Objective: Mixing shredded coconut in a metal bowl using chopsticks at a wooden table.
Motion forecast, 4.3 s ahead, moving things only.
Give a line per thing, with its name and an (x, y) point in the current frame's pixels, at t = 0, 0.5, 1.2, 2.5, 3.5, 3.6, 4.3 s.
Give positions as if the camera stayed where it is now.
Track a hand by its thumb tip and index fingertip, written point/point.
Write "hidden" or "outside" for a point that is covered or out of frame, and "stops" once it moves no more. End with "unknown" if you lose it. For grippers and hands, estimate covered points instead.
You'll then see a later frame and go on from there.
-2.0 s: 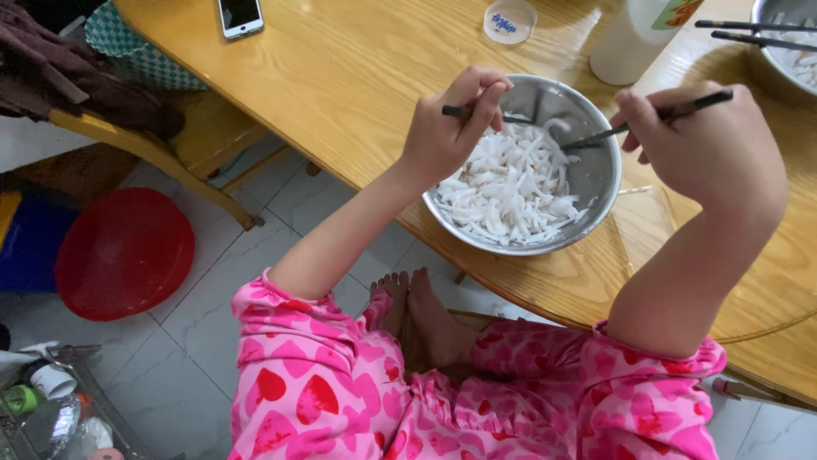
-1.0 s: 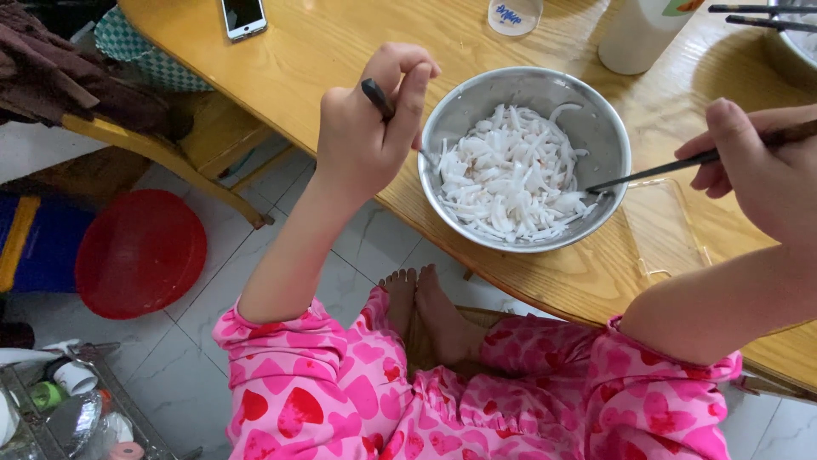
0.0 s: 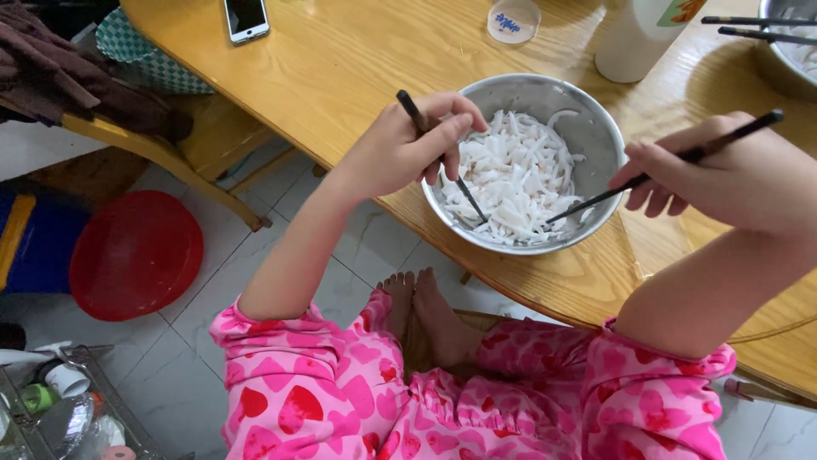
black chopstick: (442, 158) (485, 209) (382, 88) (490, 270) (566, 107) (561, 114) (493, 165)
black chopstick: (664, 169) (639, 135) (688, 121) (667, 215) (612, 133) (598, 121) (558, 122)
left hand: (467, 121)/(483, 135) (467, 205)/(522, 222) (361, 38)/(376, 83) (521, 280)/(475, 275) (640, 74)/(569, 100) (635, 71)/(569, 93) (540, 107)/(507, 158)
right hand: (629, 148)/(611, 188) (619, 111)/(596, 150) (728, 61)/(679, 111) (650, 183)/(617, 216) (584, 117)/(586, 139) (579, 113)/(582, 149) (550, 54)/(559, 113)

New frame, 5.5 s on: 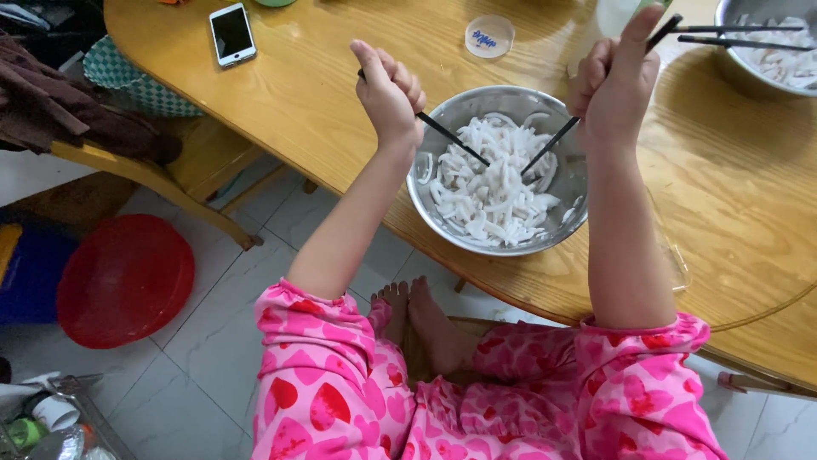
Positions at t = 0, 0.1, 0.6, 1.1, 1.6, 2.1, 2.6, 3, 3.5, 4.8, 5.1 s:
black chopstick: (425, 119) (425, 113) (390, 97) (432, 121) (464, 166) (468, 167) (467, 136) (436, 129) (428, 118) (425, 121) (434, 134)
black chopstick: (597, 100) (602, 100) (634, 93) (613, 100) (567, 149) (552, 123) (560, 120) (576, 116) (602, 101) (597, 115) (626, 138)
left hand: (354, 43)/(384, 82) (346, 43)/(379, 81) (308, 23)/(344, 64) (361, 37)/(386, 77) (474, 71)/(473, 141) (499, 153)/(483, 180) (500, 112)/(478, 145) (433, 30)/(437, 94) (362, 42)/(394, 89) (368, 24)/(388, 74) (377, 29)/(404, 96)
right hand: (660, 14)/(605, 82) (681, 16)/(619, 80) (700, 7)/(643, 55) (702, 10)/(636, 80) (594, 54)/(574, 137) (586, 50)/(555, 124) (571, 60)/(548, 123) (595, 30)/(569, 108) (671, 27)/(610, 90) (652, 35)/(597, 119) (713, 63)/(638, 153)

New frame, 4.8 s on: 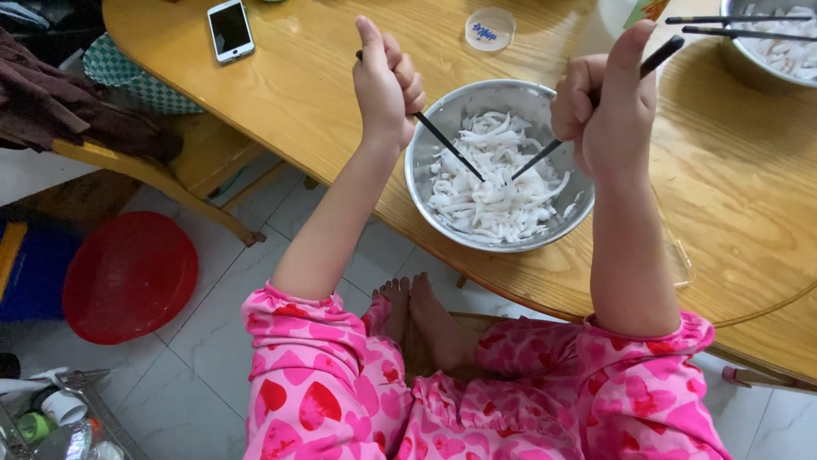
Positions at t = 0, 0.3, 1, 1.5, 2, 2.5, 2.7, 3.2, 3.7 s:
black chopstick: (421, 119) (427, 134) (462, 230) (455, 161) (394, 107) (413, 118) (426, 123) (432, 136) (379, 99)
black chopstick: (594, 112) (622, 137) (515, 159) (539, 130) (583, 100) (567, 98) (566, 107) (580, 132) (590, 101)
left hand: (362, 20)/(383, 72) (366, 27)/(396, 95) (483, 234)/(489, 244) (452, 150)/(454, 180) (332, 41)/(367, 84) (346, 52)/(374, 86) (366, 40)/(390, 84) (411, 21)/(417, 92) (315, 4)/(340, 57)
right hand: (650, 30)/(595, 116) (710, 60)/(635, 151) (517, 87)/(505, 169) (552, 75)/(533, 141) (623, 42)/(573, 101) (628, 32)/(573, 93) (626, 35)/(569, 108) (622, 50)/(576, 138) (626, 22)/(577, 91)

